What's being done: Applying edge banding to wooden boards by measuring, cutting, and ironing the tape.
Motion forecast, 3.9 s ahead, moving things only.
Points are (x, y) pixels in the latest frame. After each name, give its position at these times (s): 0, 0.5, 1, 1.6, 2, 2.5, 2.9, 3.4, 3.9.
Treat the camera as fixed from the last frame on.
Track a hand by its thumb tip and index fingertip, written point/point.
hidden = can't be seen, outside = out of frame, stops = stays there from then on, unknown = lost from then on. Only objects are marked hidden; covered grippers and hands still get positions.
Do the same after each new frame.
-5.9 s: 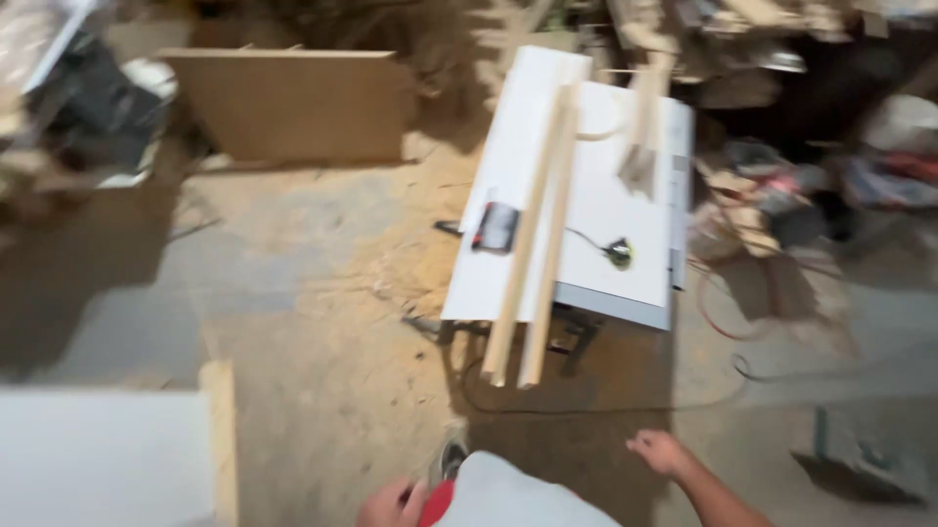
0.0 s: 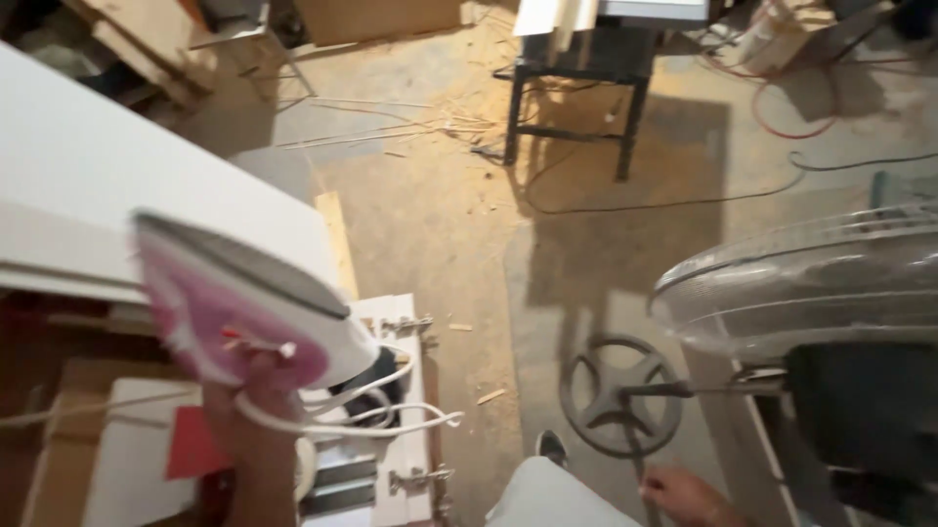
pink and white clothes iron: (246, 307) (521, 219) (546, 105) outside outside outside outside outside outside
left hand: (254, 369)/(243, 335) (500, 245)/(505, 235) (521, 128)/(541, 127) outside (609, 12)/(608, 10) outside outside outside outside

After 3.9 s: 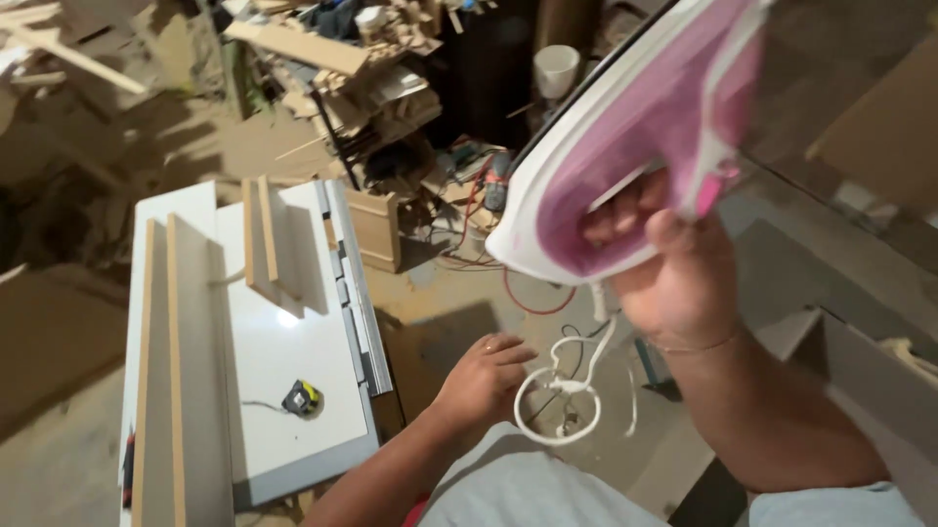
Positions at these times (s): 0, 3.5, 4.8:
pink and white clothes iron: (633, 146) (319, 322) (304, 315)
left hand: (543, 384)/(536, 377) outside outside/(386, 514)
right hand: (652, 220)/(643, 206) (340, 335)/(339, 327) (376, 488)/(392, 511)

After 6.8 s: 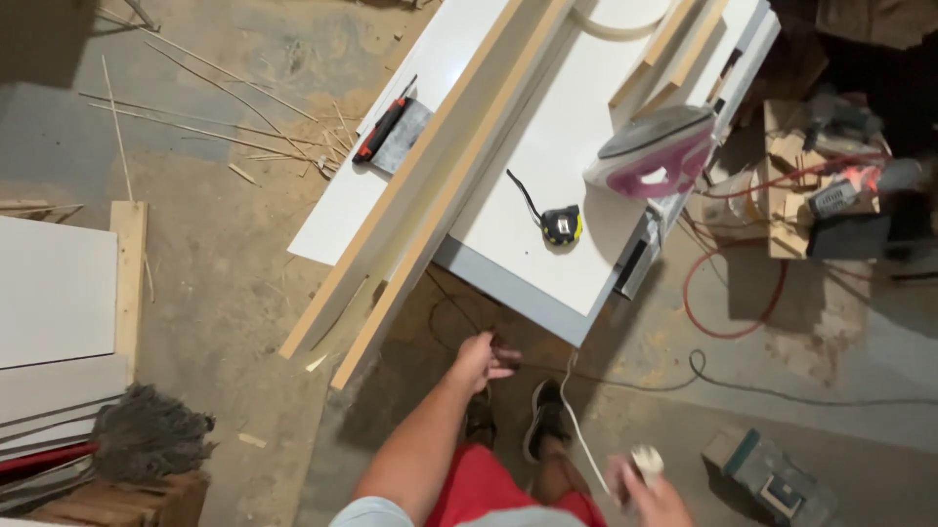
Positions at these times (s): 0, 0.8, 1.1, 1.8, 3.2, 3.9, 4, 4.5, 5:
black extension cord with socket: (513, 363) (539, 391) (560, 451) (571, 426) (568, 492) (585, 515) (579, 526) (588, 514) (589, 514)
left hand: (494, 332)/(506, 340) (524, 337)/(535, 356) (484, 323)/(492, 309) (514, 347)/(501, 350) (564, 466)/(588, 483) (592, 473)/(543, 513) (596, 482)/(537, 511) (595, 465)/(540, 506) outside
right hand: (627, 465)/(612, 464) (549, 401)/(558, 429) (562, 451)/(575, 478) (575, 431)/(572, 450) outside/(648, 526) outside/(623, 504) outside/(619, 499) outside/(618, 503) outside/(605, 481)

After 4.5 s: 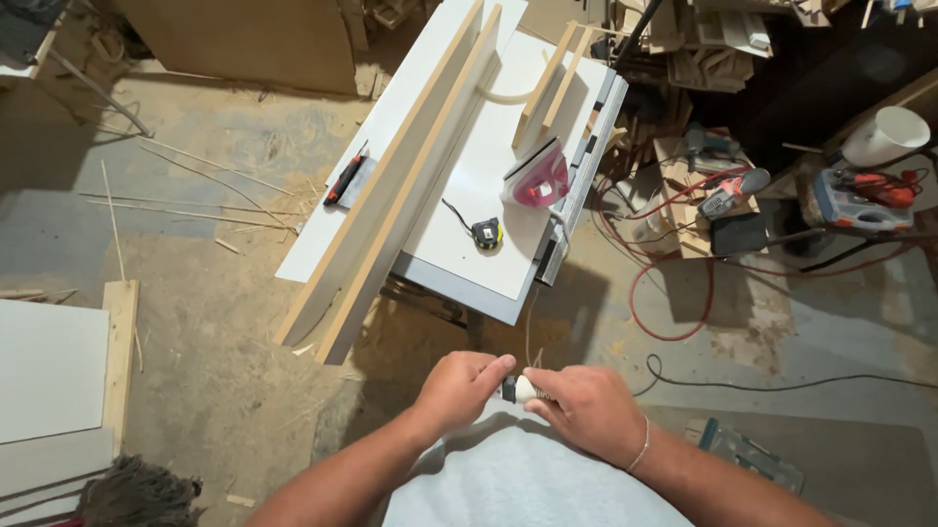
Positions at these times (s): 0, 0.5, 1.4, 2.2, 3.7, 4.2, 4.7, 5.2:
pink and white clothes iron: (538, 176) (538, 176) (538, 176) (633, 88) (621, 42) (622, 45) (599, 41) (595, 42)
short wooden board: (544, 88) (544, 88) (544, 88) (544, 88) (544, 88) (550, 77) (507, 151) (506, 143)
short wooden board: (566, 88) (566, 88) (566, 88) (566, 88) (566, 88) (572, 75) (528, 144) (530, 139)
black extension cord with socket: (507, 388) (506, 385) (514, 278) hidden hidden hidden hidden hidden
left hand: (509, 358)/(475, 392) (530, 389)/(514, 405) (514, 289)/(510, 277) (503, 284)/(486, 272) (561, 91)/(539, 86) (563, 111)/(549, 110) (526, 175)/(511, 179) (529, 171)/(518, 177)
right hand: (523, 405)/(530, 384) (525, 399)/(517, 366) (562, 202)/(566, 171) (638, 108)/(647, 104) (627, 61)/(628, 44) (628, 65)/(627, 50) (610, 56)/(606, 47) (619, 69)/(617, 51)

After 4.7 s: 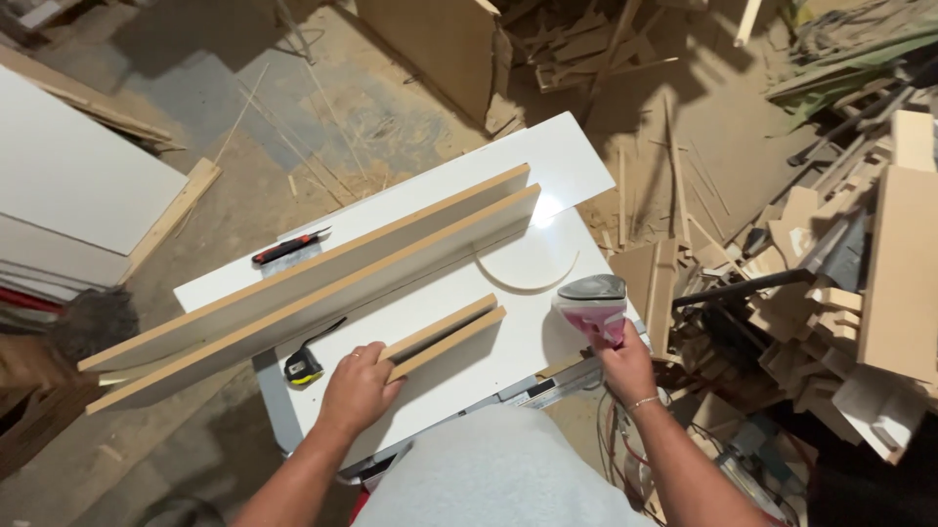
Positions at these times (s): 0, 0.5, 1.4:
left hand: (400, 383)/(387, 373) (394, 387)/(376, 385) (368, 414)/(354, 400)
right hand: (588, 335)/(597, 319) (586, 356)/(617, 329) (354, 442)/(347, 377)

